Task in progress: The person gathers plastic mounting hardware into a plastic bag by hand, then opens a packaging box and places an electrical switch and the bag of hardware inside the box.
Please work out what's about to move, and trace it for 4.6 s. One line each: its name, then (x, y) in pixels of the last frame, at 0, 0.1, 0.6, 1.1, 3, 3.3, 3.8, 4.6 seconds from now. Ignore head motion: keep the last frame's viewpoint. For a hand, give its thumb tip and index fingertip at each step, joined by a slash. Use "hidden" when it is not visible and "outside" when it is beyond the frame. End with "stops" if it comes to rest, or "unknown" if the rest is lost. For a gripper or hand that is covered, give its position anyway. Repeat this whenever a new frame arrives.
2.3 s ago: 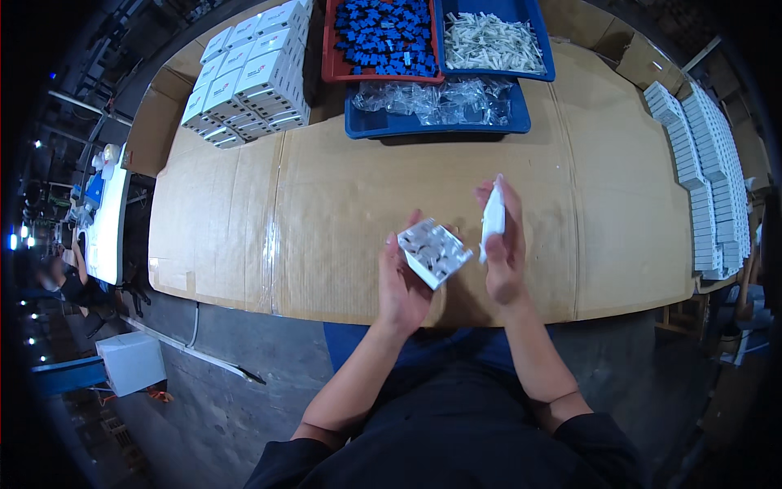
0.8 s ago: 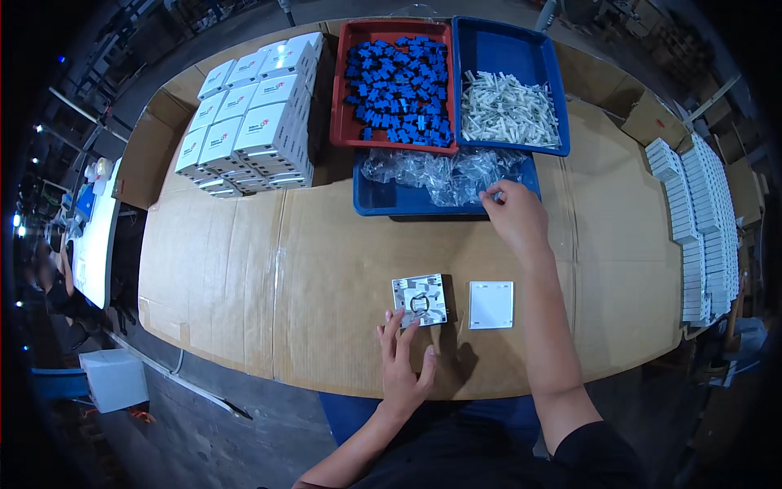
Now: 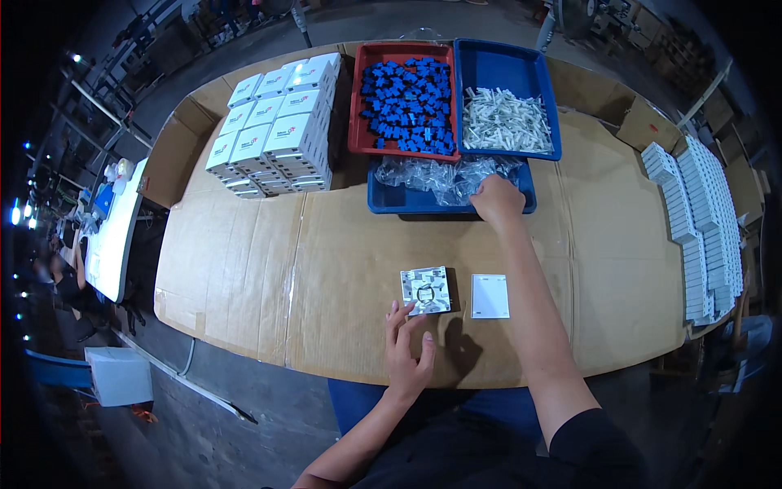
small clear plastic bag: (474, 192) (472, 191) (489, 265) (453, 312) (452, 311) (456, 311) (454, 307) (466, 316)
left hand: (426, 334)/(423, 318) (424, 335)/(423, 321) (447, 304)/(449, 290) (427, 297)/(434, 299) (451, 322)/(450, 315) (451, 320)/(449, 316) (447, 309)/(453, 314) (452, 336)/(447, 309)
right hand: (473, 196)/(482, 196) (473, 194)/(483, 195) (502, 279)/(504, 277) (474, 320)/(471, 305) (458, 315)/(455, 307) (459, 315)/(459, 302) (469, 315)/(466, 305) (480, 322)/(471, 314)

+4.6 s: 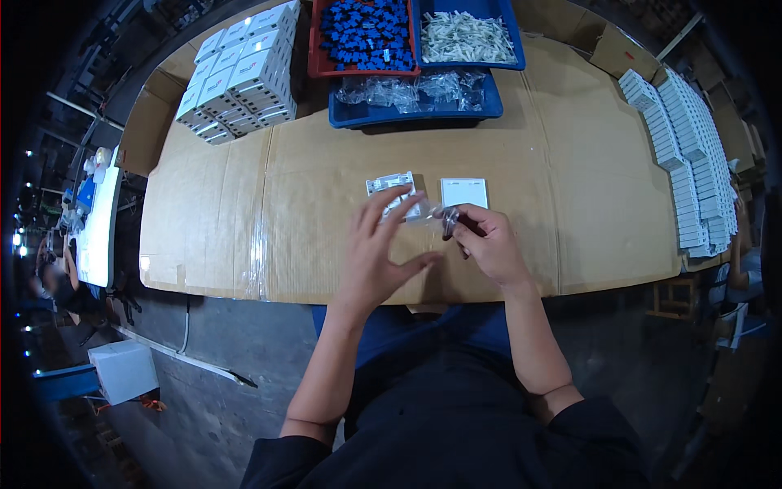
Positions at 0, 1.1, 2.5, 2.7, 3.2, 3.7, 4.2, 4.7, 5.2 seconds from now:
small clear plastic bag: (437, 218) (431, 260) (448, 266) (458, 269) (447, 252) (427, 242) (420, 217) (418, 261) (424, 260)
small metal screw: hidden hidden hidden hidden hidden outside (443, 179) hidden hidden
left hand: (422, 233)/(411, 199) (434, 265)/(438, 246) (437, 238)/(468, 265) (449, 241)/(477, 268) (437, 225)/(467, 252) (410, 216)/(448, 239) (407, 192)/(440, 207) (412, 230)/(440, 240) (411, 231)/(438, 237)
right hand: (453, 223)/(443, 215) (448, 253)/(439, 237) (494, 67)/(492, 62) (484, 31)/(479, 28) (473, 30)/(469, 28) outside (450, 175)/(449, 171) (434, 235)/(426, 234) (419, 238)/(403, 237)

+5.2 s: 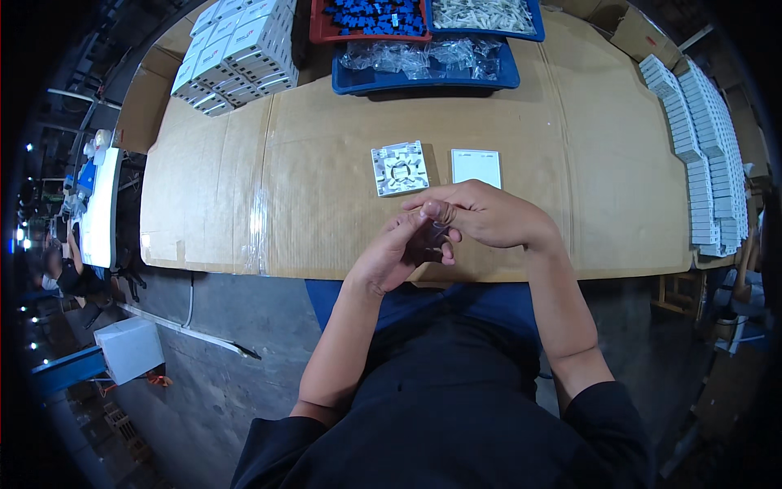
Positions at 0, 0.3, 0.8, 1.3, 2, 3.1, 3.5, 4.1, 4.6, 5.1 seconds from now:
small clear plastic bag: (430, 236) (431, 237) (430, 234) (432, 250) (443, 244) (441, 236) (443, 243) (439, 252) (435, 250) (430, 244)
white plastic wall anchor: hidden hidden hidden hidden outside (468, 208) (443, 228) (444, 239) hidden hidden
left hand: (417, 205)/(446, 212) (422, 206)/(451, 216) (415, 206)/(450, 217) (426, 230)/(459, 232) (436, 227)/(466, 231) (423, 212)/(464, 218) (429, 223)/(459, 232) (426, 225)/(454, 240) (424, 227)/(450, 240) (419, 221)/(449, 231)
right hand: (425, 213)/(408, 211) (423, 214)/(402, 212) (440, 182)/(424, 187) (500, 8)/(499, 4) outside (474, 204)/(472, 198) (456, 228)/(454, 221) (442, 235)/(427, 238) (429, 234)/(420, 238) (441, 185)/(433, 185)

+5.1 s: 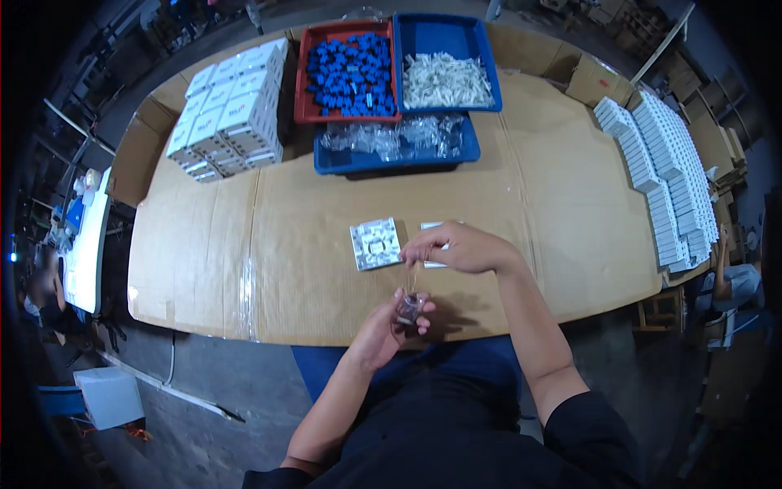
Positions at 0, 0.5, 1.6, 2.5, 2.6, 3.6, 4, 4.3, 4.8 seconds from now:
small clear plastic bag: (409, 309) (417, 314) (421, 301) (406, 290) (413, 296) (409, 312) (409, 308) stops
left hand: (398, 290)/(425, 297) (408, 297)/(436, 304) (412, 284)/(438, 294) (387, 275)/(417, 274) (394, 278)/(422, 279) (399, 289)/(421, 296) stops
right hand: (416, 258)/(409, 258) (448, 86)/(447, 82) (441, 65)/(446, 65) (433, 257)/(430, 252) (427, 270)/(424, 263) (411, 303)/(399, 304) (405, 307)/(403, 310) (422, 284)/(415, 282) (465, 92)/(461, 84)

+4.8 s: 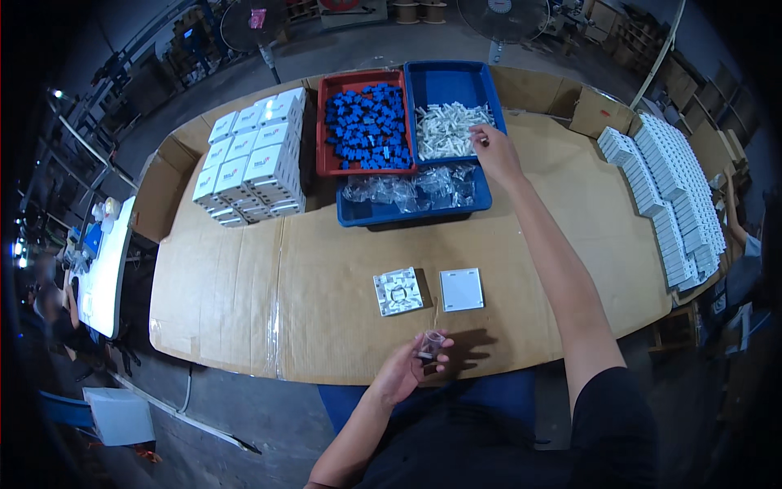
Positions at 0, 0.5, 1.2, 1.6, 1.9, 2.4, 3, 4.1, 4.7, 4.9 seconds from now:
small clear plastic bag: (430, 346) (435, 347) (435, 343) (440, 347) (439, 348) (431, 322) (424, 321) (428, 335) (428, 325) (441, 339)
white plastic wall anchor: hidden hidden hidden (462, 109) (490, 98) (509, 192) (444, 299) hidden hidden hidden
left hand: (416, 334)/(443, 333) (422, 335)/(449, 338) (423, 332)/(450, 337) (428, 333)/(455, 338) (427, 337)/(453, 339) (411, 312)/(443, 307) (405, 311)/(435, 303) (419, 317)/(440, 320) (417, 320)/(438, 315) (437, 340)/(450, 329)
right hand: (473, 140)/(470, 131) (466, 114)/(461, 107) (468, 115)/(459, 112) (470, 119)/(465, 116) (497, 104)/(494, 102) (519, 192)/(514, 193) (453, 300)/(449, 292) (438, 322)/(434, 317) (443, 286)/(437, 293) (469, 162)/(465, 162)

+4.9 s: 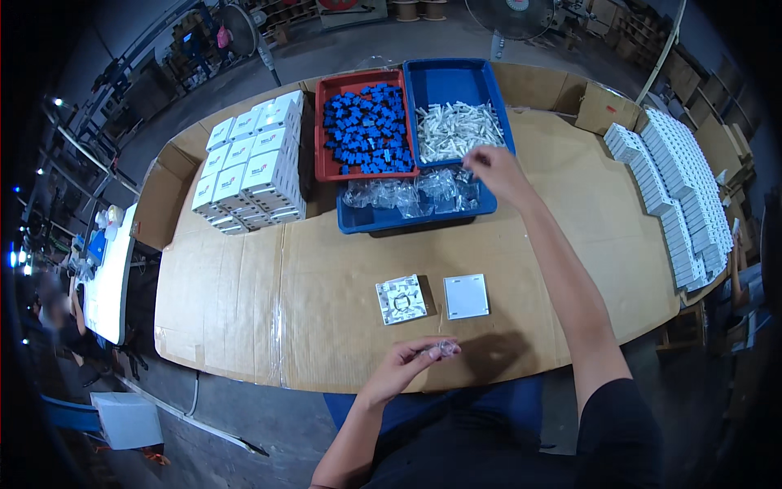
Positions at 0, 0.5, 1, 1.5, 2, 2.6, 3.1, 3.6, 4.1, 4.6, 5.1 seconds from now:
small clear plastic bag: (442, 350) (442, 350) (427, 337) (430, 330) (437, 340) (439, 343) (437, 343) (435, 340) stops
thin white plastic strip: hidden hidden (485, 153) (455, 304) (449, 324) hidden hidden hidden hidden hidden hidden
left hand: (438, 351)/(451, 339) (437, 349)/(450, 340) (411, 331)/(434, 319) (411, 320)/(440, 310) (419, 333)/(446, 324) (424, 333)/(448, 324) (435, 343)/(452, 338) (423, 340)/(420, 334) (419, 337)/(417, 334) (424, 334)/(423, 331) (426, 336)/(425, 332)
right hand: (468, 165)/(464, 165) (460, 123)/(466, 125) (492, 151)/(489, 151) (478, 300)/(475, 295) (469, 316)/(462, 308) (446, 340)/(439, 333) (453, 339)/(448, 333) (440, 332)/(440, 311) (444, 327)/(439, 322) (445, 324)/(440, 322) (437, 331)/(432, 326)

